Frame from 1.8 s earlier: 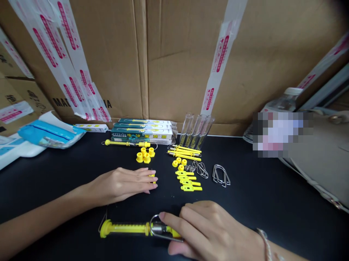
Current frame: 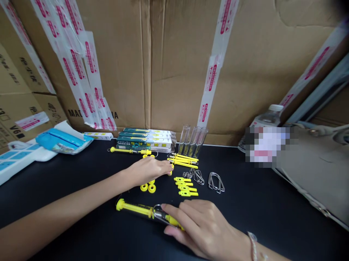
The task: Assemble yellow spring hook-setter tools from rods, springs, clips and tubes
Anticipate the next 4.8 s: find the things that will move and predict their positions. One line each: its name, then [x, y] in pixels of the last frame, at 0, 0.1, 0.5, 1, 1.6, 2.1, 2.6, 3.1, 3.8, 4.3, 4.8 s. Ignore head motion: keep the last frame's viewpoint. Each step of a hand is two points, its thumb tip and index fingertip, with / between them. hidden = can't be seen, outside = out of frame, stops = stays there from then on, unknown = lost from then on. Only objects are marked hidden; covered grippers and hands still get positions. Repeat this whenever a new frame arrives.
clear tube tool with yellow rod and hook: [148, 213] [149, 213] [149, 213] [149, 212] [149, 219] [149, 218] [151, 211] [146, 208] [141, 208] [139, 205] [137, 203]
small yellow round nut: hidden hidden hidden hidden hidden hidden hidden [184, 208] [177, 210] [174, 205] [172, 201]
metal wire handle loop: [162, 215] [163, 215] [163, 215] [163, 215] [162, 221] [162, 220] [166, 221] [167, 214] [160, 215] [158, 211] [157, 207]
yellow flanged end plug: [172, 220] [173, 221] [173, 221] [173, 220] [173, 229] [173, 228] [177, 223] [174, 208] [167, 209] [165, 205] [163, 201]
bunch of small yellow nuts: [171, 169] [169, 170] [169, 171] [166, 169] [164, 167] stops
bunch of flat yellow clips: [185, 186] [185, 186] [185, 186] [185, 186] [189, 189] [179, 188] [175, 182] [174, 183] [167, 182] stops
left hand: [165, 171]/[171, 174] [163, 170]/[172, 172] [161, 171]/[172, 171] [163, 173]/[172, 174] [183, 198]/[195, 196] [173, 193]/[186, 189] [177, 236]/[175, 200] [162, 212]/[168, 204] [150, 212]/[161, 204] [153, 207]/[159, 199] [151, 206]/[157, 196]
right hand: [168, 231]/[164, 209] [168, 232]/[164, 210] [169, 232]/[164, 210] [168, 233]/[165, 211] [166, 240]/[165, 215] [167, 238]/[165, 214] [168, 231]/[170, 221] [184, 190]/[175, 179] [172, 191]/[164, 182] [173, 191]/[166, 181] [179, 190]/[170, 180]

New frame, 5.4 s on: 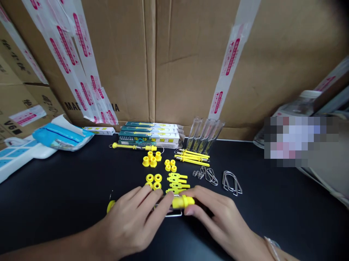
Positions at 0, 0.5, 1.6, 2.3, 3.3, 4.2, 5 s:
small yellow round nut: [190, 202] [198, 205] [192, 209] [190, 206] [192, 212] [189, 202] [191, 206]
metal wire handle loop: [172, 212] [179, 215] [175, 215] [173, 212] [176, 219] [173, 210] [173, 212]
yellow flanged end plug: [179, 202] [190, 205] [183, 208] [181, 205] [184, 210] [181, 202] [181, 204]
left hand: [161, 210]/[171, 196] [184, 210]/[187, 193] [178, 213]/[178, 199] [177, 210]/[175, 197] [177, 212]/[179, 200] [177, 207]/[176, 194] [179, 209]/[177, 197]
right hand: [187, 207]/[185, 210] [196, 197]/[199, 220] [195, 215]/[194, 222] [189, 212]/[189, 209] [190, 203]/[190, 223] [188, 204]/[190, 209] [188, 215]/[191, 210]

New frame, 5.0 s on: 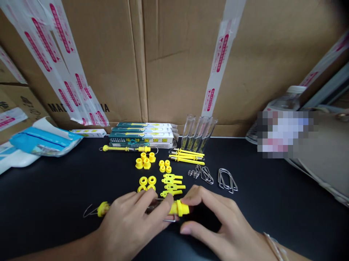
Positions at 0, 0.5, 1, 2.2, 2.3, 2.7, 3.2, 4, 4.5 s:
small yellow round nut: [185, 210] [184, 205] [185, 208] [185, 209] [184, 206] [186, 209] [185, 206] [185, 207] [185, 202]
right hand: [183, 219]/[185, 213] [180, 216]/[183, 210] [184, 218]/[188, 215] [182, 206]/[188, 225] [181, 208]/[185, 216] [184, 213]/[186, 214] [180, 218]/[183, 216] [182, 212]/[183, 205] [184, 210]/[181, 195]

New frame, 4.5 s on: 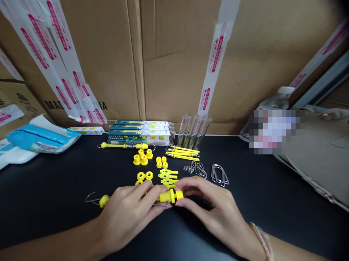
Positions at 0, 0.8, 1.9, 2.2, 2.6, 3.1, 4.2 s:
clear tube tool with yellow rod and hook: [140, 199] [139, 200] [138, 199] [137, 198] [137, 197] [138, 194] [147, 192]
small yellow round nut: [179, 195] [179, 195] [179, 194] [185, 182] [174, 166] [170, 164] [170, 164]
metal wire handle loop: [161, 203] [159, 203] [158, 202] [158, 200] [157, 203] [157, 196] hidden
yellow flanged end plug: [167, 196] [166, 196] [165, 193] [165, 192] [165, 193] [166, 187] [171, 194]
left hand: [166, 204]/[164, 195] [167, 203]/[164, 193] [167, 201]/[164, 192] [166, 197]/[163, 189] [164, 198]/[163, 190] [159, 191]/[164, 182] [166, 198]/[167, 186]
right hand: [178, 202]/[176, 188] [177, 201]/[175, 194] [179, 203]/[176, 201] [187, 186]/[185, 179] [178, 166]/[169, 151] [173, 165]/[164, 156] [173, 203]/[171, 195]

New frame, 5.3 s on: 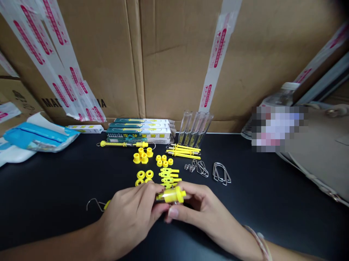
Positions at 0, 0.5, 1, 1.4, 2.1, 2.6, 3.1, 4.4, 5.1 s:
clear tube tool with yellow rod and hook: [143, 202] [139, 201] [136, 205] [137, 198] [136, 206] [138, 209] [133, 195] [130, 200] [131, 212]
metal wire handle loop: [171, 205] [174, 201] [178, 198] [177, 187] [182, 200] [186, 204] [176, 187] hidden [184, 204]
yellow flanged end plug: [173, 195] [170, 189] [168, 190] [167, 185] [170, 194] [173, 199] [164, 189] [170, 198] [172, 201]
left hand: [167, 201]/[162, 194] [163, 196]/[163, 185] [165, 200]/[159, 199] [161, 192]/[158, 192] [167, 204]/[157, 203] [172, 209]/[158, 209] [160, 192]/[157, 185] [157, 207]/[165, 194] [158, 209]/[166, 198]
right hand: [164, 209]/[164, 208] [172, 206]/[169, 218] [167, 210]/[182, 218] [172, 197]/[179, 208] [179, 197]/[189, 218] [185, 197]/[193, 225] [175, 204]/[171, 194] [173, 204]/[181, 217] [169, 203]/[198, 219]

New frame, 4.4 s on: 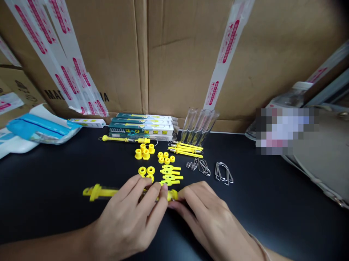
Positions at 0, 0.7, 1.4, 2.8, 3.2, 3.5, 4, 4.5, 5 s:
clear tube tool with yellow rod and hook: [131, 194] [132, 207] [130, 199] [132, 198] [134, 198] [139, 198] [135, 197] stops
metal wire handle loop: hidden [186, 202] [190, 193] [221, 173] stops
yellow flanged end plug: [172, 195] [174, 198] [170, 191] [170, 195] [172, 197] [177, 193] [180, 187] [185, 186] [197, 186]
left hand: [159, 203]/[167, 191] [160, 206]/[168, 194] [152, 193]/[161, 185] [153, 194]/[161, 189] [157, 196]/[163, 192] [165, 199]/[163, 192] [160, 193]/[172, 180] [147, 197]/[173, 184] [163, 199]/[168, 180]
right hand: [174, 201]/[181, 214] [170, 200]/[199, 217] [174, 205]/[207, 212] [224, 174]/[221, 173] [173, 197]/[170, 188] [172, 201]/[174, 193] [177, 195]/[181, 185] [178, 189]/[171, 182] [181, 185]/[182, 189]

